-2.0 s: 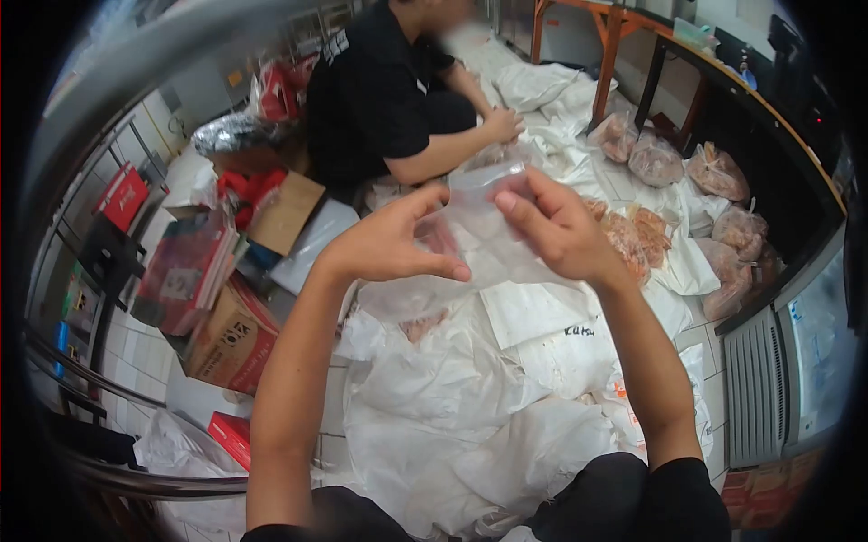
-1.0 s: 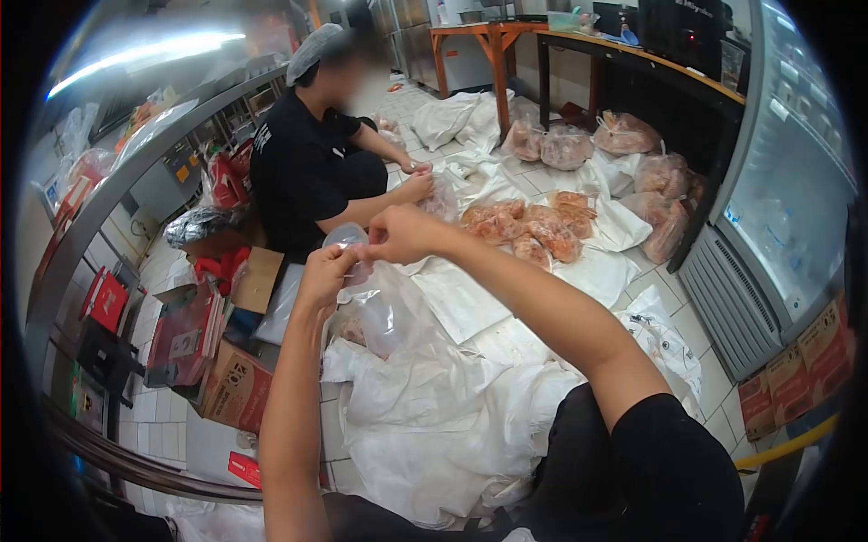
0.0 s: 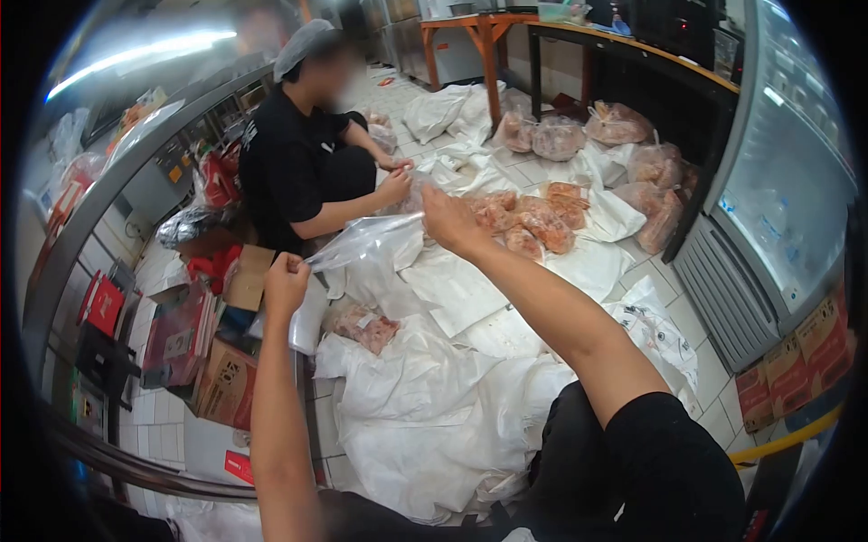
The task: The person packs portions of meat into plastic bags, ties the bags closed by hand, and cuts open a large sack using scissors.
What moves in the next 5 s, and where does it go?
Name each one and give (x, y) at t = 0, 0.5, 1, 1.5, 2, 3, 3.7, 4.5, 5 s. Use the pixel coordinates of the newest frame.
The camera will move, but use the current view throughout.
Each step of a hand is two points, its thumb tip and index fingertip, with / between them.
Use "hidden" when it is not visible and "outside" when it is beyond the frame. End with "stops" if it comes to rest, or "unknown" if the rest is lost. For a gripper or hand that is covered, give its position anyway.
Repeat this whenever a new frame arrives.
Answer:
clear plastic bag: (373, 257) (353, 244) (348, 267) (358, 259) (346, 282) (390, 261) (399, 275) (378, 307) (405, 333)
left hand: (306, 263)/(303, 270) (299, 265)/(295, 263) (339, 268)/(334, 271) (308, 262)/(302, 269) (341, 277)/(335, 271) (296, 290)/(281, 288) (380, 313)/(351, 242) (326, 283)/(324, 289) (355, 328)/(340, 324)
right hand: (425, 214)/(429, 196) (421, 228)/(421, 221) (402, 248)/(400, 247) (414, 233)/(410, 228) (381, 242)/(381, 242) (462, 217)/(462, 217) (402, 211)/(398, 192) (392, 268)/(393, 264) (483, 267)/(495, 254)

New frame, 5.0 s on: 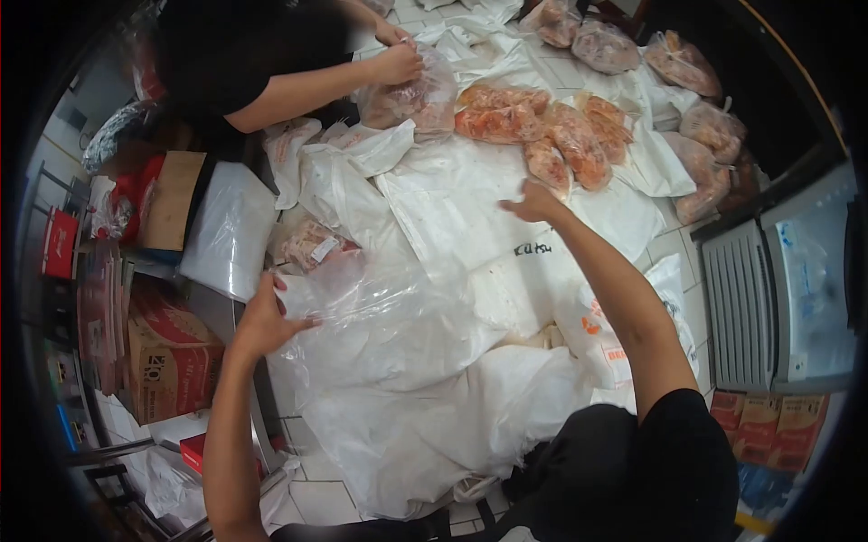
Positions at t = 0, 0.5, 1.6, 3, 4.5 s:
clear plastic bag: (380, 312) (387, 321) (382, 402) (287, 428) (275, 433)
wrapped pack of orange meat: (545, 163) (543, 152) (443, 411) (365, 437) (365, 437)
labelled pack of pinkish meat: (315, 247) (315, 247) (315, 247) (321, 260) (302, 404)
left hand: (302, 304)/(279, 297) (334, 363)/(313, 367) (303, 380)/(320, 387) (323, 471)/(315, 438) (327, 463)/(302, 404)
right hand: (501, 199)/(519, 181) (532, 154)/(567, 154) (548, 436)/(480, 396) (304, 276)/(315, 233) (274, 339)/(265, 323)

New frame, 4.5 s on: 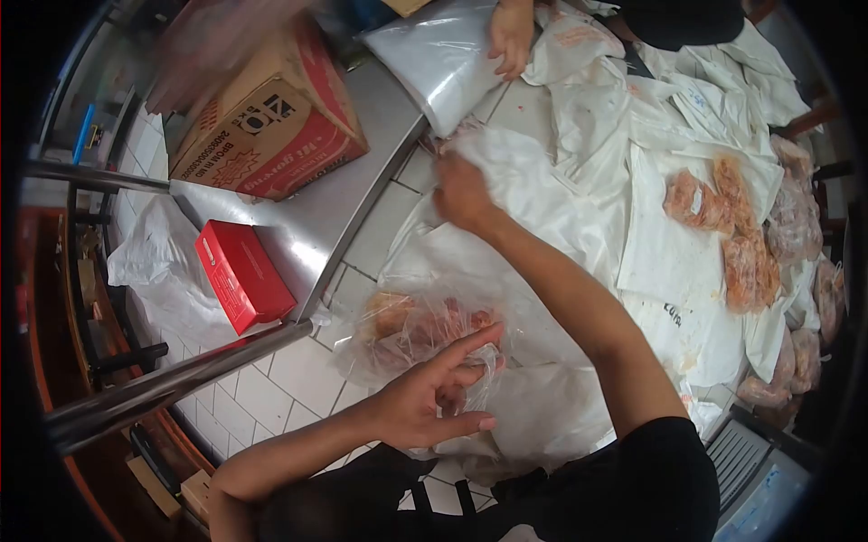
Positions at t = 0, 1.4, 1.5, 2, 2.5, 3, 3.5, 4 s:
clear plastic bag: (420, 339) (487, 426) (504, 432) (527, 396) (511, 354) (508, 319) (507, 343) (496, 431)
labelled pack of pale red meat: hidden (524, 377) (495, 380) (487, 327) (474, 317) stops
labelled pack of orange meat: (697, 203) (697, 203) (697, 203) (697, 203) (697, 203) (696, 200) (692, 236) (656, 316)
left hand: (487, 428)/(494, 331) (430, 466)/(372, 346) (462, 488)/(415, 376) (494, 480)/(459, 385) (458, 419)/(387, 313) (473, 388)/(422, 306) (466, 390)/(420, 308) (448, 481)/(392, 371)
right hand: (437, 193)/(439, 168) (611, 441)/(587, 369) (573, 440)/(560, 376) (525, 391)/(540, 329) (605, 308)/(607, 298) (702, 237)/(721, 209) (687, 268)/(706, 259) (664, 408)/(680, 344)

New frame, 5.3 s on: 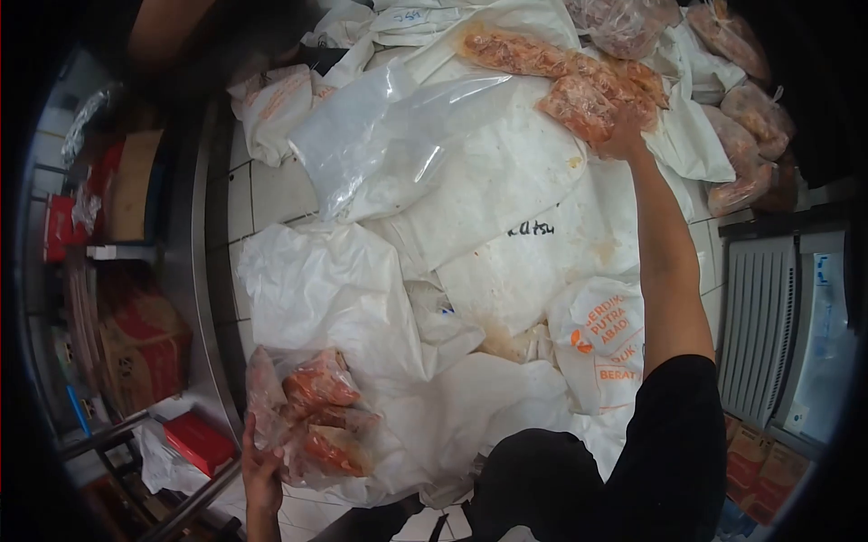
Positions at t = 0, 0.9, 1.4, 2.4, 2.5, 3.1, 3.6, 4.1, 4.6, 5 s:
clear plastic bag: (309, 413) (302, 433) (277, 474) (252, 476) (247, 477) (262, 467) (295, 450) outside outside (408, 480)
wrapped pack of orange meat: (583, 108) (595, 239) (284, 459) (302, 423) (306, 449) (263, 439) (273, 450) (261, 537) hidden hidden
left hand: (281, 450)/(252, 415) (256, 480)/(224, 443) (239, 518)/(210, 481) (240, 517)/(205, 491) (239, 516)/(204, 489) (250, 510)/(207, 479) (297, 523)/(254, 502) (196, 540)/(173, 516) outside (283, 406)/(273, 405)
right hand: (593, 139)/(622, 103) (604, 253)/(600, 245) (339, 486)/(265, 445) (318, 447)/(274, 405) (319, 461)/(274, 425) (259, 439)/(248, 412) (345, 399)/(349, 404) outside outside (373, 519)/(346, 512)

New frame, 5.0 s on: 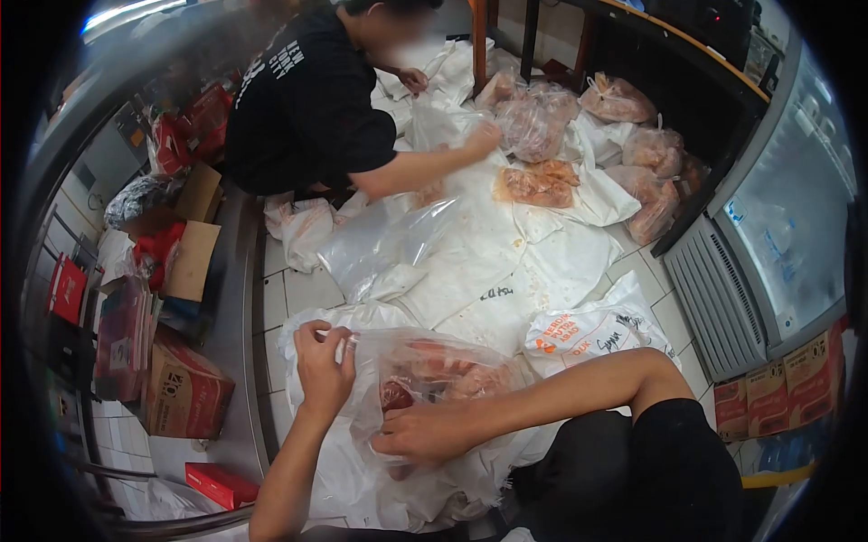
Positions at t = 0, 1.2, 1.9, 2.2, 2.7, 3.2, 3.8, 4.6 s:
clear plastic bag: (434, 393) (383, 420) (410, 433) (408, 437) (386, 426) (384, 431) (385, 410) (408, 413)
left hand: (352, 344)/(349, 336) (360, 431)/(347, 431) (348, 429)/(345, 429) (352, 438)/(344, 436) (347, 432)/(335, 436) (355, 433)/(343, 437) (342, 450)/(333, 448) (357, 413)/(358, 412)
right hand: (411, 457)/(388, 445) (350, 395)/(332, 365) (347, 411)/(349, 406) (377, 434)/(344, 412) (361, 449)/(368, 443) (352, 422)/(363, 421) (415, 395)/(431, 395) (372, 408)/(371, 405)

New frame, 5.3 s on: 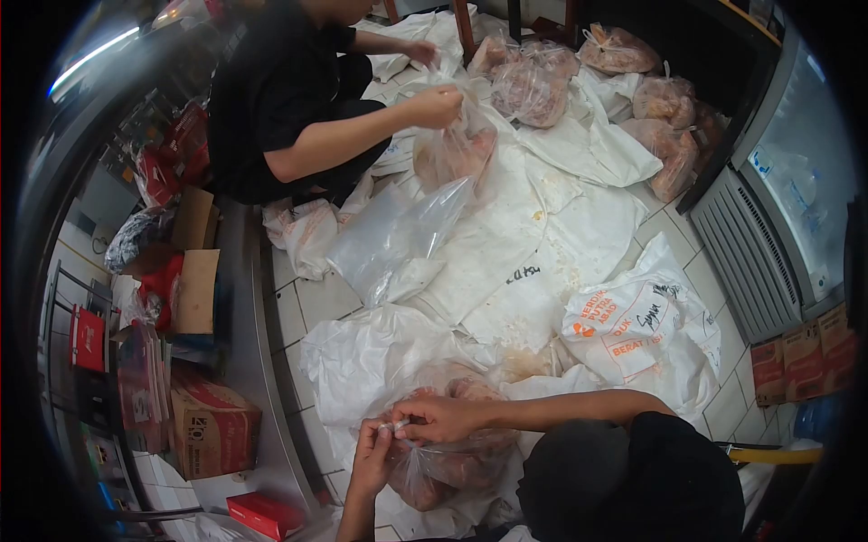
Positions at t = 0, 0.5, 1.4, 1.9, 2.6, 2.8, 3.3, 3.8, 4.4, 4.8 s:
clear plastic bag: (445, 436) (447, 435) (449, 434) (451, 436) (455, 434) (450, 434) (443, 432) (427, 436) stops
left hand: (384, 431)/(390, 429) (410, 444)/(398, 436) (411, 441)/(402, 444) (413, 444)/(408, 448) (411, 447)/(402, 454) (404, 447)/(395, 453) (405, 447)/(398, 448) (408, 450)/(402, 451) (403, 454)/(403, 456) (402, 453)/(403, 454)
right hand: (399, 431)/(398, 431) (398, 431)/(397, 427) (395, 421)/(397, 416) (412, 432)/(393, 411) (423, 446)/(409, 440) (425, 445)/(416, 440) (426, 447)/(421, 437) (420, 449)/(413, 435) (415, 452)/(406, 438) (412, 453)/(404, 443)

